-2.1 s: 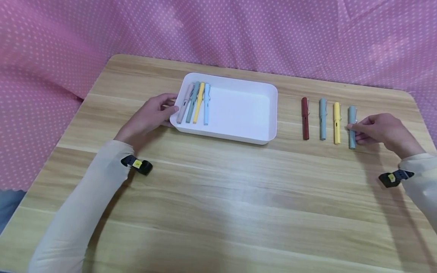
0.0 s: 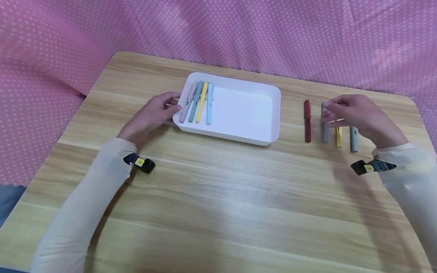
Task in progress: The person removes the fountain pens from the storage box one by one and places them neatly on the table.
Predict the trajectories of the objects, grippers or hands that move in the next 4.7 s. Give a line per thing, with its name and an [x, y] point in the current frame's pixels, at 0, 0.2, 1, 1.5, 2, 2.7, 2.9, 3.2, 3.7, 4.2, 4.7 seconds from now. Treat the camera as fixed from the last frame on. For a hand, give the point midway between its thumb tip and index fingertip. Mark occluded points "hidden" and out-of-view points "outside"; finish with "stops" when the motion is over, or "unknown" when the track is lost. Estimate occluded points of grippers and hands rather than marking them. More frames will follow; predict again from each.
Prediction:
right hand: [321, 105] [307, 101] [243, 87] [215, 94] [209, 105] [204, 107] [204, 107] [203, 107] [206, 107] [211, 106] [211, 103]

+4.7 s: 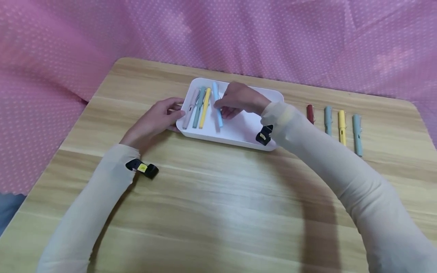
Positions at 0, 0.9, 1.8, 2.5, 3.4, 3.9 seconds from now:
light blue fountain pen: [218, 105] [243, 94] [303, 113] [317, 160] [323, 175] [318, 180]
right hand: [215, 108] [239, 100] [297, 118] [312, 164] [318, 179] [313, 184]

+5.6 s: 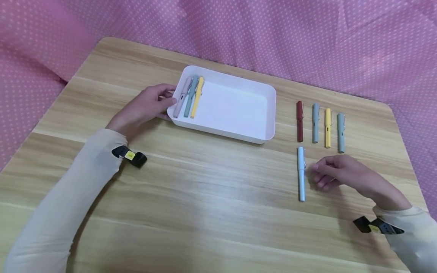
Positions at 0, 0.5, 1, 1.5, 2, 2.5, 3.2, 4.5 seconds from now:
right hand: [310, 170] [321, 148] [301, 119] [269, 100] [238, 90] [218, 85] [199, 98] [195, 101]

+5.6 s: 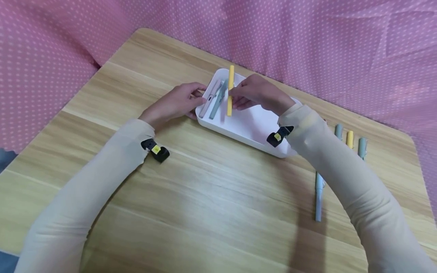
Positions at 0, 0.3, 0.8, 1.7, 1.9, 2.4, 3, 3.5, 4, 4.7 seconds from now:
yellow fountain pen: [231, 90] [235, 83] [252, 71] [319, 109] [327, 115] [349, 130] [354, 162] [344, 183] [340, 195] [340, 198]
right hand: [227, 97] [230, 90] [249, 79] [314, 115] [323, 120] [344, 135] [349, 166] [340, 188] [336, 199] [335, 202]

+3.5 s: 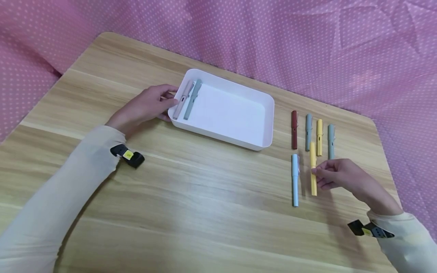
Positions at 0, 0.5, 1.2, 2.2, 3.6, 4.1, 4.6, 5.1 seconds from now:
yellow fountain pen: [313, 169] [311, 181] stops
right hand: [310, 174] [308, 185] [307, 188] [316, 183] [323, 162] [327, 146] [311, 122] [277, 96]

